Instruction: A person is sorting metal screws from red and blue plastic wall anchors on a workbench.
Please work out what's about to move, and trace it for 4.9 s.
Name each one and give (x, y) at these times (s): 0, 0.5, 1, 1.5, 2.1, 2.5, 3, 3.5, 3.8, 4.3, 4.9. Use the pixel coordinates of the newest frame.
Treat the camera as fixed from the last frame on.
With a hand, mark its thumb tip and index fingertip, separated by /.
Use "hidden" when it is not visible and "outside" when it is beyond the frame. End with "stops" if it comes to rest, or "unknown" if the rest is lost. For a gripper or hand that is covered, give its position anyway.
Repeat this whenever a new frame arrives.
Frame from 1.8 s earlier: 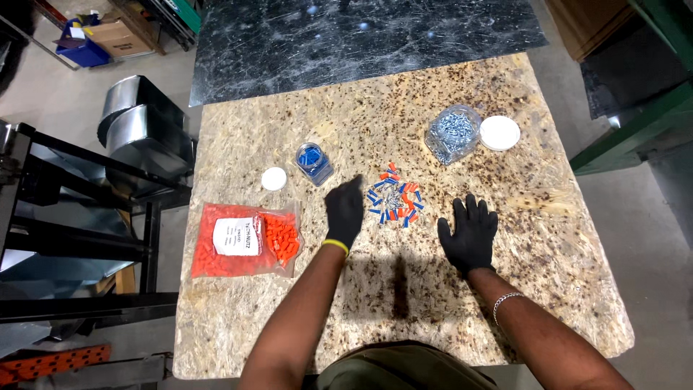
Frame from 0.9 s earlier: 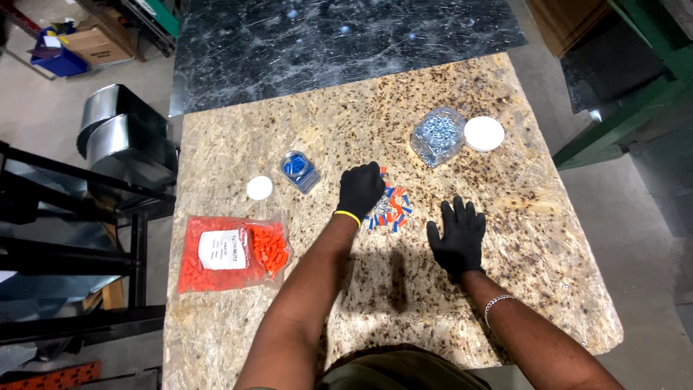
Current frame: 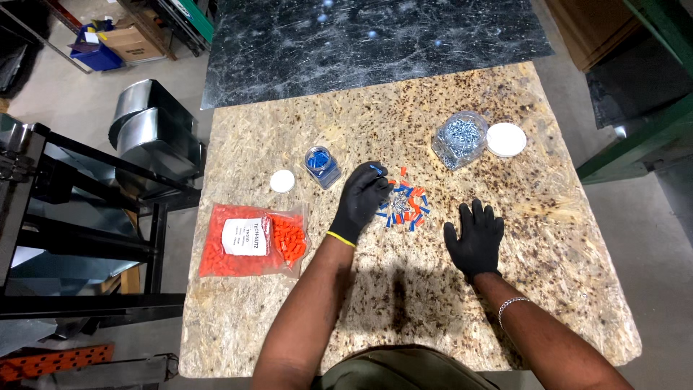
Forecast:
red plastic wall anchor: (392, 182) (392, 182) (392, 182) (392, 182) (392, 170) (382, 169) (299, 230) hidden hidden hidden hidden
left hand: (377, 174)/(379, 165) (308, 149)/(307, 142) (361, 192)/(363, 182) (392, 187)/(388, 178) (394, 171)/(389, 165) (383, 172)/(385, 173) (300, 231)/(295, 222) (320, 216)/(321, 206) (390, 200)/(389, 188) (407, 176)/(400, 175) (396, 163)/(397, 157)

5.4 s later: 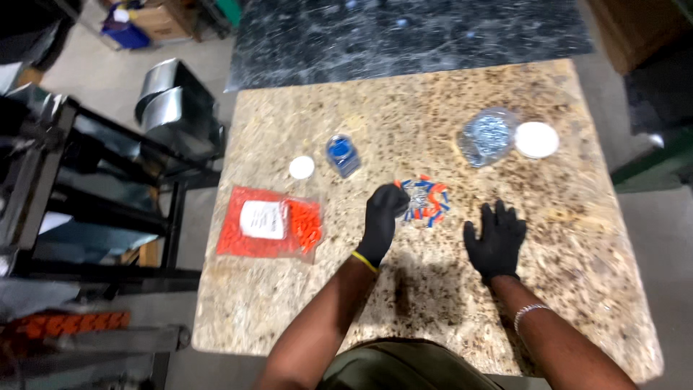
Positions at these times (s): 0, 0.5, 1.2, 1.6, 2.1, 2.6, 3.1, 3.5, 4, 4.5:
left hand: (394, 188)/(400, 192) (299, 218)/(288, 209) (408, 203)/(404, 198) (404, 199)/(403, 201) (403, 182)/(408, 181) (331, 131)/(328, 136) (398, 185)/(399, 180) (410, 192)/(402, 183) (409, 189)/(404, 185) (409, 178)/(406, 177)

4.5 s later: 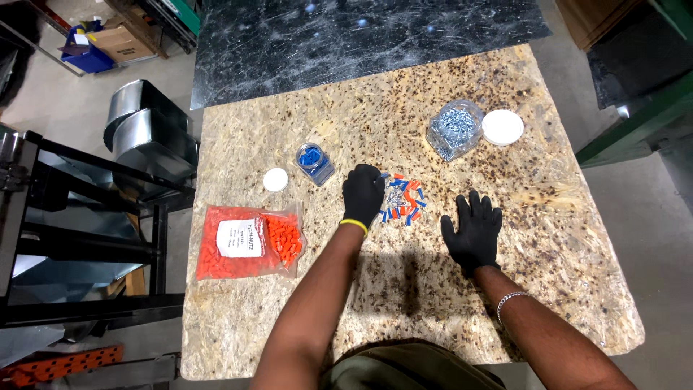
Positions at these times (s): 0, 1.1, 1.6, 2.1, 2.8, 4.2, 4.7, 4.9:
left hand: (381, 179)/(378, 178) (306, 152)/(298, 150) (368, 183)/(370, 178) (390, 201)/(394, 199) (389, 210)/(394, 205) (427, 122)/(433, 112) (379, 188)/(378, 185) (385, 191)/(380, 186)

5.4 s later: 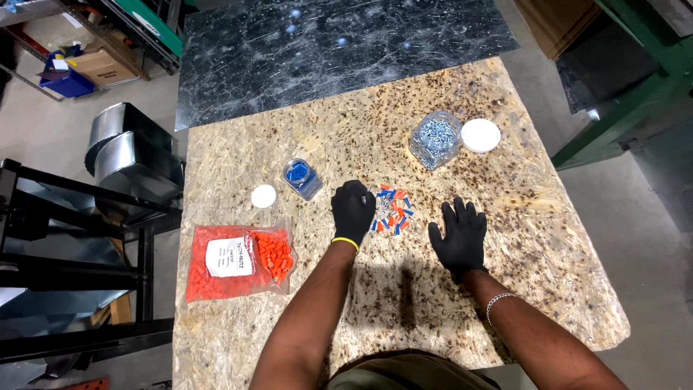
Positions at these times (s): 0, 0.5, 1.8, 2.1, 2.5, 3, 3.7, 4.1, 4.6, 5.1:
left hand: (368, 195)/(365, 197) (366, 196)/(362, 193) (349, 199)/(356, 201) (372, 214)/(366, 209) (372, 216)/(365, 211) (369, 207)/(365, 204) (396, 169)/(394, 169) (434, 122)/(437, 125) (377, 189)/(377, 187) (374, 203)/(370, 203)

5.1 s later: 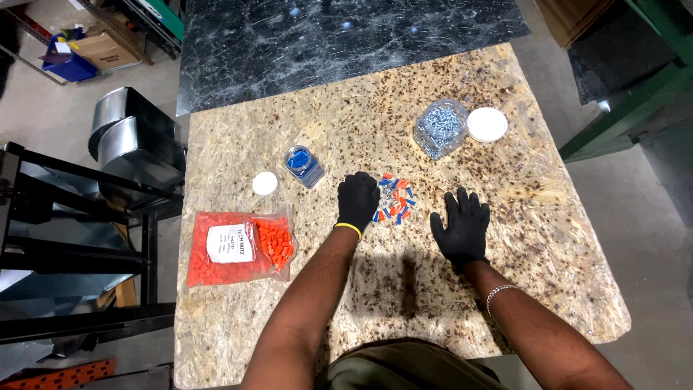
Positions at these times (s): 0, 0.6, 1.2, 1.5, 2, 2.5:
left hand: (376, 191)/(372, 191) (395, 203)/(395, 196) (416, 196)/(415, 201) (403, 185)/(405, 187) (353, 184)/(356, 172) (275, 151)/(278, 143)

